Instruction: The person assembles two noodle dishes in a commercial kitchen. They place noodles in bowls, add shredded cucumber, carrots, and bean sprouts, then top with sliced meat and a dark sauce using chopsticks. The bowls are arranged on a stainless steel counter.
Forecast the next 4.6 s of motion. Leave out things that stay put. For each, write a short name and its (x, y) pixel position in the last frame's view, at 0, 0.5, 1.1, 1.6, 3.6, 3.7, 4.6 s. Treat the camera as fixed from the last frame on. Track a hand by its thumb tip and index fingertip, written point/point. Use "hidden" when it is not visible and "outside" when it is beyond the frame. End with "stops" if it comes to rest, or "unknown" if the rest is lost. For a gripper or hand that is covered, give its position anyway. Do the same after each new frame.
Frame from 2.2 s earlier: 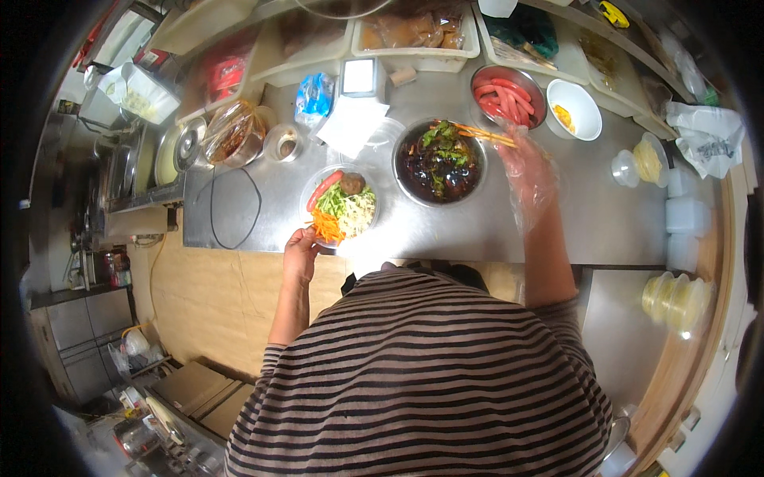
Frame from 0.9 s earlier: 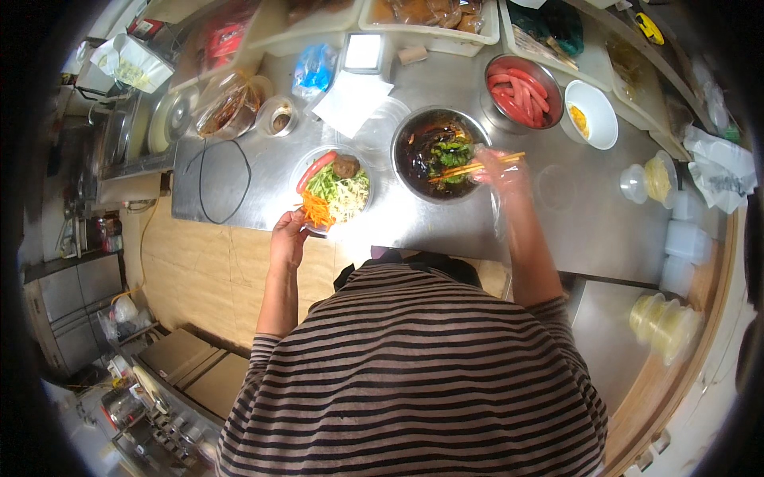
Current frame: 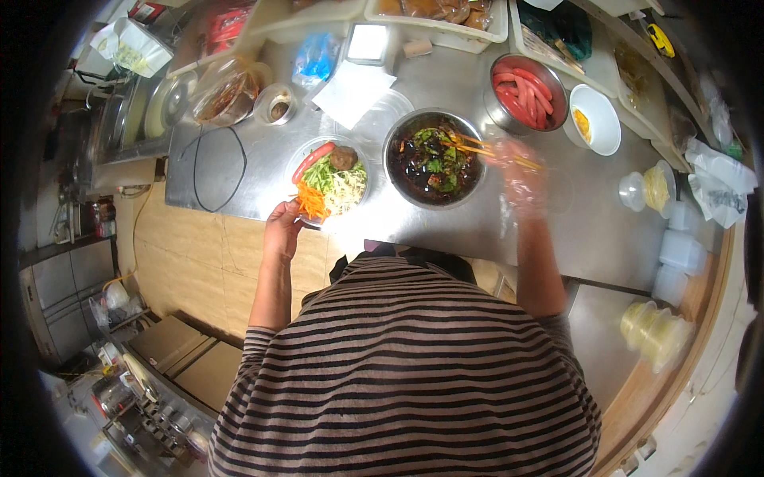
wooden chopsticks: (489, 151) (482, 151) (478, 146) (489, 135) (498, 130) (497, 124) (493, 148)
clear plastic bowl of noodles: (328, 181) (328, 181) (328, 182) (329, 182) (377, 199) stops
left hand: (293, 200)/(298, 205) (293, 200)/(297, 205) (291, 201)/(298, 205) (292, 200)/(298, 203) (336, 213)/(340, 217) (336, 213)/(340, 217) (445, 189)/(454, 188)
right hand: (497, 150)/(498, 145) (489, 141)/(483, 141) (485, 134)/(485, 133) (507, 123)/(499, 124) (500, 130)/(498, 126) (498, 120)/(499, 116) (492, 146)/(492, 143)

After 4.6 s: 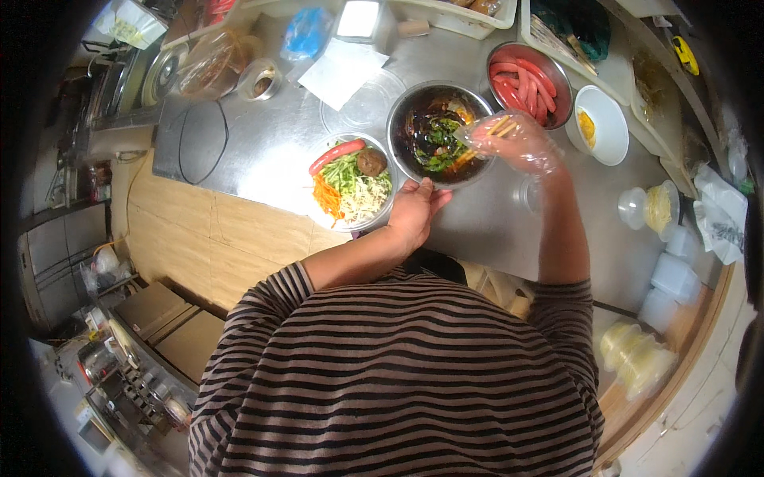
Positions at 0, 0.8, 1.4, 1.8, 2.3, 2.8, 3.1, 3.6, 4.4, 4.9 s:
wooden chopsticks: (481, 141) (474, 149) (476, 112) (519, 146) (495, 155) (471, 151) stops
left hand: (426, 179)/(436, 179) (427, 174)/(436, 172) (427, 172)/(435, 172) (428, 173)/(435, 173) (429, 172)/(435, 173) (419, 216)/(423, 221) (335, 202)/(341, 213) (283, 325)/(286, 326) (355, 268)/(356, 264) (657, 334)/(654, 325)
right hand: (479, 139)/(481, 135) (477, 143)/(474, 138) (474, 108)/(472, 105) (519, 138)/(518, 134) (491, 159)/(488, 146) (512, 177)/(509, 147) (396, 158)/(386, 140) (240, 243)/(245, 247) (553, 337)/(540, 330) (625, 388)/(630, 373)

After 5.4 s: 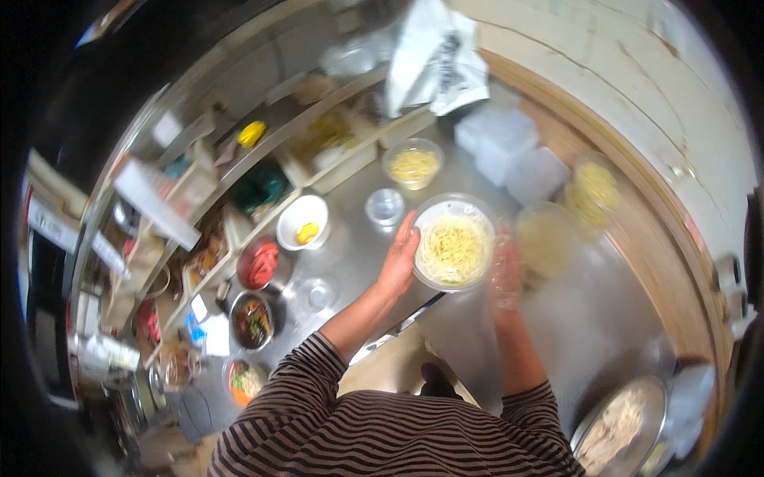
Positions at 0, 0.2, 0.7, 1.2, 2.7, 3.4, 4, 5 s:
clear plastic bowl of noodles: (454, 244) (400, 264) (396, 261) (330, 409) hidden hidden hidden hidden
clear plastic lid: (454, 241) (399, 260) (422, 203) hidden hidden hidden hidden hidden
left hand: (415, 227)/(418, 212) (368, 252)/(372, 244) (376, 275)/(380, 278) (336, 413)/(340, 416) unknown
right hand: (505, 243)/(501, 228) (428, 259)/(434, 249) (487, 225)/(482, 223) (359, 327)/(347, 305) unknown

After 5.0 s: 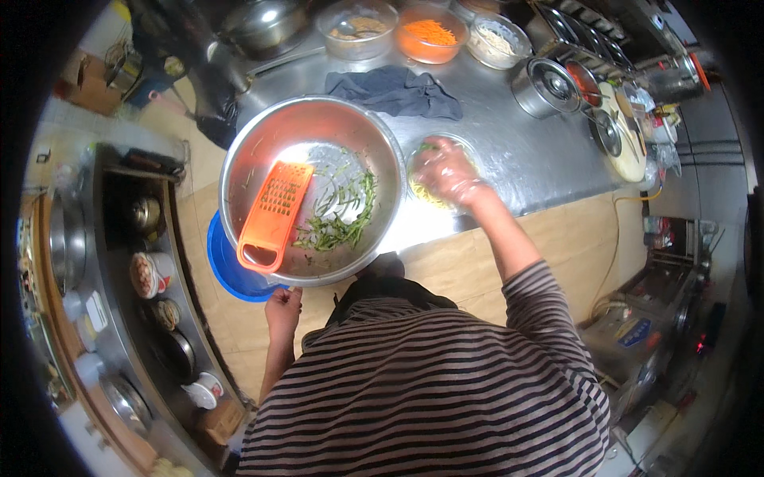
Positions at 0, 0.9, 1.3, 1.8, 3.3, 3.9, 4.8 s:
clear plastic bowl of noodles: (441, 172) (441, 172) (441, 172) (449, 159) (446, 127) stops
handful of shredded cucumber: (432, 161) (427, 166) (436, 118) stops
handful of shredded carrot: hidden hidden (447, 27) (416, 36) (443, 154) stops
left hand: (298, 286)/(294, 301) (347, 292)/(337, 298) (401, 236)/(402, 238) (420, 208)/(423, 209) (440, 164)/(437, 171) (442, 177)/(438, 182) (450, 167)/(434, 174)
right hand: (425, 178)/(420, 172) (443, 179)/(428, 160) (475, 102)/(471, 91) (416, 50)/(414, 44) (452, 146)/(441, 142) (412, 41)/(412, 38) (470, 85)/(461, 74)

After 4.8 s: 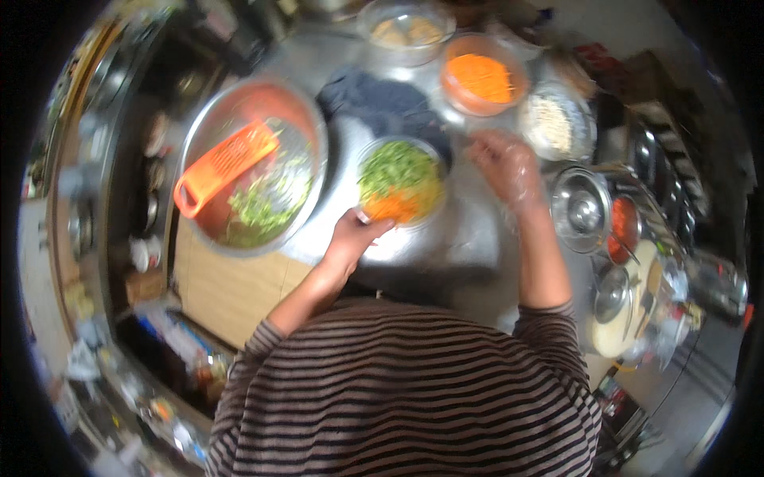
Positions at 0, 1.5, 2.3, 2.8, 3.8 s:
handful of bean sprouts: (552, 123) (594, 121) (428, 188) (440, 177) hidden
left hand: (392, 222)/(380, 217) (371, 218)/(359, 219) (404, 226)/(409, 207) (424, 211)/(437, 199) (433, 198)/(445, 180)
right hand: (475, 154)/(476, 136) (601, 124)/(603, 124) (452, 177)/(448, 171) (445, 168)/(446, 164) (575, 129)/(581, 126)

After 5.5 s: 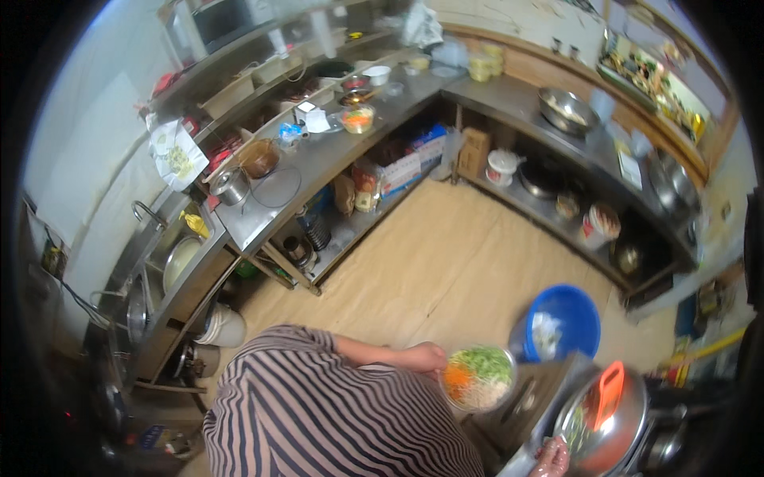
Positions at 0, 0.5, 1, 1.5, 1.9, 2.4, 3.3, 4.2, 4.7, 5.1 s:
clear plastic bowl of noodles: (477, 377) (368, 207) (321, 167) (320, 150) stops
handful of shredded cucumber: (483, 363) (362, 198) (311, 164) (310, 151) (310, 152) (309, 152) (316, 151) stops
handful of shredded carrot: (457, 379) (363, 222) (322, 178) (322, 159) (322, 156) (322, 155) stops
handful of bean sprouts: (485, 392) (382, 208) (329, 162) (327, 145) stops
red sausage: hidden hidden hidden hidden (358, 97) (348, 86) (308, 152) stops
left hand: (445, 370)/(439, 375) (354, 233)/(354, 234) (317, 190)/(317, 190) (318, 172)/(317, 173) (317, 171)/(317, 172) (319, 169)/(321, 169) (320, 167)/(320, 167) (320, 167)/(320, 167) (315, 170)/(316, 173) (309, 134)/(306, 135)
right hand: (556, 450)/(554, 444) (490, 245)/(493, 245) (432, 132)/(432, 135) (386, 98)/(387, 100) (364, 100)/(362, 100) (348, 91)/(347, 92) (291, 153)/(287, 154) (309, 138)/(303, 139) (309, 133)/(307, 134) (332, 88)/(322, 101)

